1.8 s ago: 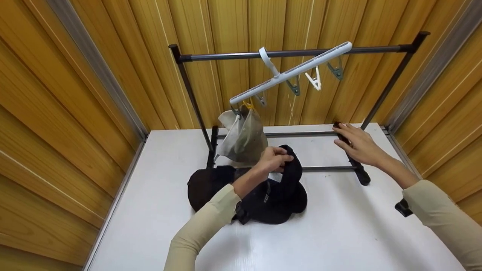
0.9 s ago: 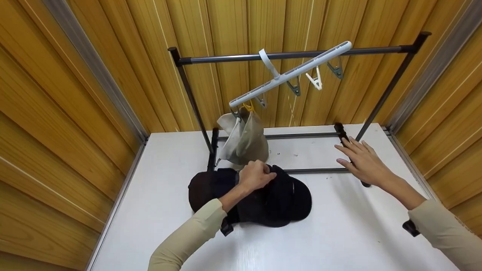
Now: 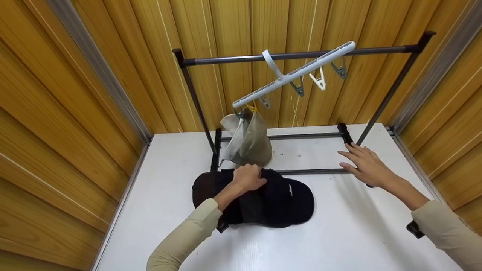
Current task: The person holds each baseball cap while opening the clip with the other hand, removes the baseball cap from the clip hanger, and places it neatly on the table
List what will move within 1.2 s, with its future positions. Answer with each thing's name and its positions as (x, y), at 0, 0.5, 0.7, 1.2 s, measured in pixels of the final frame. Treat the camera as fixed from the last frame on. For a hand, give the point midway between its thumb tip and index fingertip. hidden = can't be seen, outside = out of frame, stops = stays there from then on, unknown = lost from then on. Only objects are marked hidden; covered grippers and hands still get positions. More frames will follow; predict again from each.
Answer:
left hand: (265, 184) (263, 157) (259, 135) unknown
right hand: (344, 161) (332, 161) (325, 158) unknown

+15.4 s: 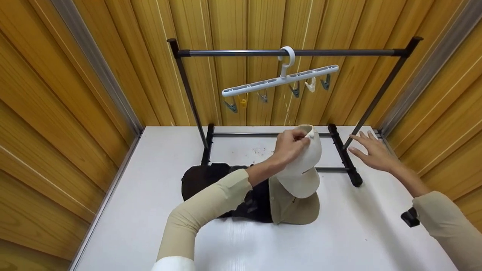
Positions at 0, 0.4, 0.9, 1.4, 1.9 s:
white baseball cap: (302, 162) (315, 177) (312, 192) (310, 197) hidden
left hand: (313, 141) (322, 155) (313, 176) (295, 182) unknown
right hand: (353, 145) (358, 144) (351, 143) (343, 142) unknown

